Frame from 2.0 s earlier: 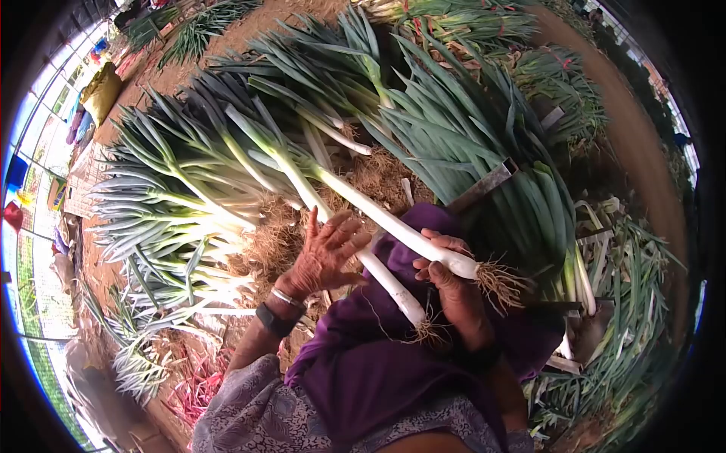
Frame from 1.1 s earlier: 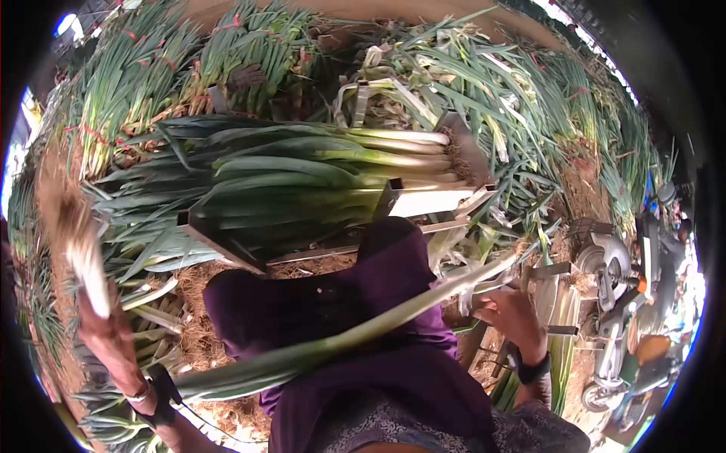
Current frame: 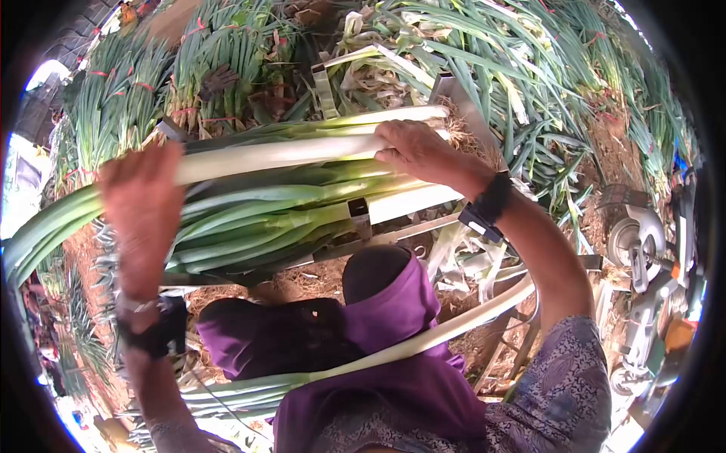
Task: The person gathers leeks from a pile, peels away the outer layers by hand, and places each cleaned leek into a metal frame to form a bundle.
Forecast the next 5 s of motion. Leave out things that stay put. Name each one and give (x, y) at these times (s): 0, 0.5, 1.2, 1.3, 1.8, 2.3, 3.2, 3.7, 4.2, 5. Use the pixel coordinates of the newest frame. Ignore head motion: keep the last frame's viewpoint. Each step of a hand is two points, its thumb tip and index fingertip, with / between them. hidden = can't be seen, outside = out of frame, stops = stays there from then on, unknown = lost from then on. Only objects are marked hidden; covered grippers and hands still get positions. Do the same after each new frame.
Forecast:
long leek with roots: (318, 376) (318, 376) (318, 376) (318, 376) (318, 376) (291, 384) (305, 136) (311, 157) (315, 156) hidden
long leek with roots: (198, 166) (330, 176) (333, 176) (333, 179) hidden hidden (302, 167) (302, 167) (302, 167) hidden
left hand: (166, 177)/(171, 156) (314, 179)/(306, 173) (324, 177)/(316, 171) (324, 179)/(317, 172) (300, 341)/(296, 311) (283, 406)/(265, 389) (303, 133)/(296, 124) (310, 145)/(298, 147) (309, 150)/(297, 151) (234, 251)/(224, 231)
right hand: (384, 158)/(381, 141) (416, 171)/(412, 157) (413, 163)/(413, 155) (410, 164)/(408, 155) (455, 357)/(448, 326) (429, 339)/(425, 316) (392, 137)/(390, 127) (394, 153)/(390, 145) (328, 169)/(327, 142) (340, 153)/(337, 127)

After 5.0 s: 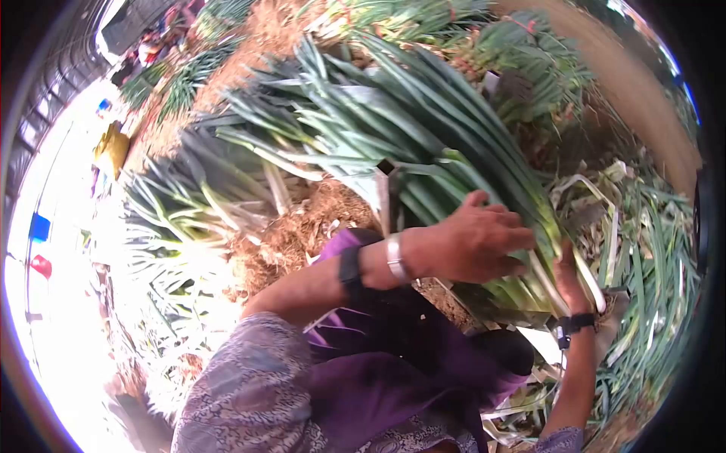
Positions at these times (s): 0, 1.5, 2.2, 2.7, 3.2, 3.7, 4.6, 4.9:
thick leafy leek: hidden (252, 187) (163, 176) (309, 335) (370, 358) (413, 329) (371, 315) (382, 326)
left hand: (514, 270)/(522, 249) (282, 205)/(285, 202) (225, 231)/(214, 198) (336, 336)/(342, 300) (375, 339)/(397, 325) (397, 322)/(414, 312) (333, 303)/(351, 283) (352, 327)/(378, 296)
right hand: (553, 260)/(565, 240) (476, 322)/(490, 322) (442, 318)/(458, 309) (389, 443)/(388, 432) outside/(514, 452) (548, 401)/(543, 376) (427, 374)/(441, 363) (420, 377)/(438, 355)

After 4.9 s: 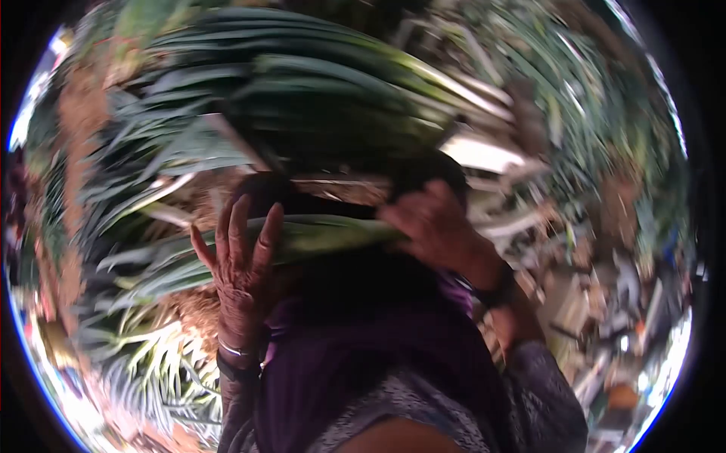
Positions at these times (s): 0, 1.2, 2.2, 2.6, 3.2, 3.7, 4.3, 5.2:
thick leafy leek: (312, 234) (363, 229) (346, 224) (346, 226) (359, 224) (350, 227) (333, 219) (409, 77)
left hand: (290, 258)/(277, 206) (325, 240)/(337, 205) (314, 239)/(321, 212) (311, 247)/(321, 210) (317, 242)/(326, 210) (311, 245)/(320, 220) (297, 232)/(294, 203) (390, 73)/(407, 52)
right hand: (391, 253)/(386, 219) (544, 207)/(542, 207) (416, 250)/(417, 211) (405, 243)/(402, 209) (460, 247)/(471, 217) (423, 235)/(426, 228) (409, 240)/(415, 195) (457, 103)/(459, 87)

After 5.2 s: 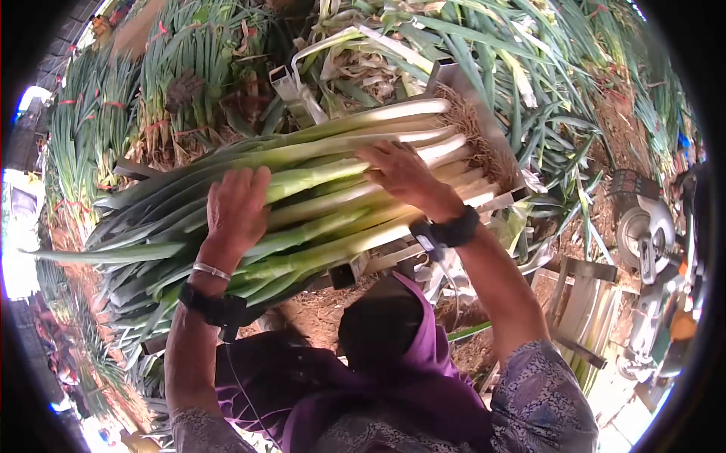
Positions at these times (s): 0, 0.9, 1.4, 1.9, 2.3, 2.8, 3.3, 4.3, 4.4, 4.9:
thick leafy leek: (289, 181) (299, 185) (304, 189) (267, 215) hidden hidden hidden hidden hidden hidden
left hand: (259, 204)/(258, 170) (287, 185)/(275, 149) (295, 200)/(283, 166) (287, 239)/(264, 191) outside/(349, 451) outside/(218, 442) (230, 415)/(234, 407) (202, 378)/(200, 377) (211, 384)/(209, 381) (213, 375)/(202, 367)
right hand: (366, 175)/(359, 149) (325, 179)/(317, 142) (339, 190)/(323, 160) (295, 97)/(277, 100) (167, 409)/(129, 364) (260, 354)/(258, 342) (266, 343)/(262, 330) (294, 315)/(286, 305) (298, 312)/(291, 301) (285, 321)/(280, 311)

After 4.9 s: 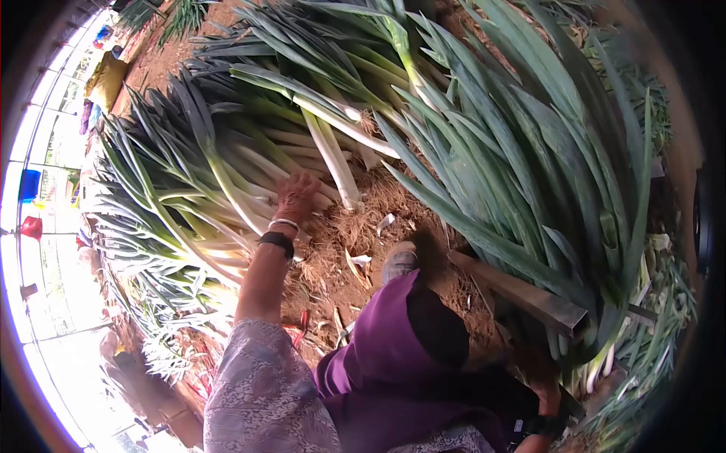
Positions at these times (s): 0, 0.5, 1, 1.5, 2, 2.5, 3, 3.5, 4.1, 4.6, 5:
leek with pale blue-green leaves: (261, 164) (219, 168) outside outside (511, 432) (519, 442) (510, 452) outside (511, 444) (498, 398) (514, 440)
left hand: (312, 207)/(317, 185) (265, 230)/(271, 212) outside outside (489, 438)/(509, 444) (494, 435)/(511, 434) (502, 441)/(516, 440) (499, 448)/(513, 445) (495, 446)/(515, 440) (493, 434)/(520, 436) (489, 434)/(519, 430)
right hand: (517, 364)/(517, 349) (516, 370)/(518, 362) outside unknown

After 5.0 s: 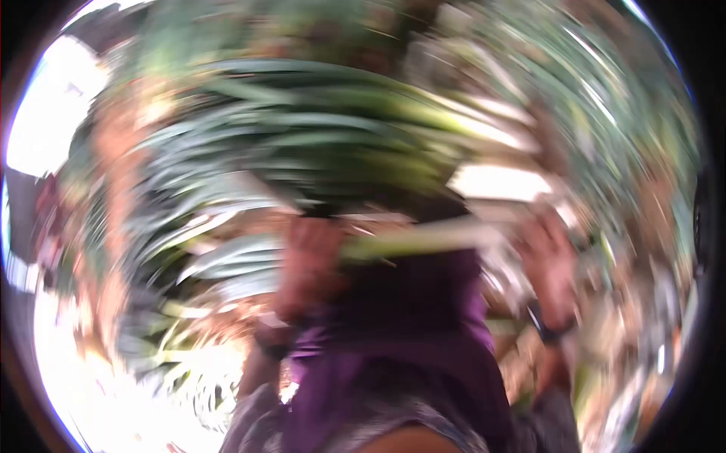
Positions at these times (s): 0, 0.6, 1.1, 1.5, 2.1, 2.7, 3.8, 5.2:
leek with pale blue-green leaves: (369, 246) (375, 237) (372, 242) (377, 236) (373, 246) (391, 254) (397, 258) (362, 278)
left hand: (348, 267)/(343, 235) (342, 267)/(329, 243) (348, 266)/(329, 243) (350, 266)/(331, 240) (348, 262)/(340, 241) (347, 271)/(343, 243) (353, 268)/(341, 246) (342, 287)/(333, 270)
right hand: (525, 241)/(530, 211) (537, 222)/(525, 205) (525, 236)/(520, 217) (528, 218)/(523, 210) (618, 229)/(631, 217) (547, 235)/(550, 218) (563, 230)/(572, 222) (489, 261)/(485, 230)

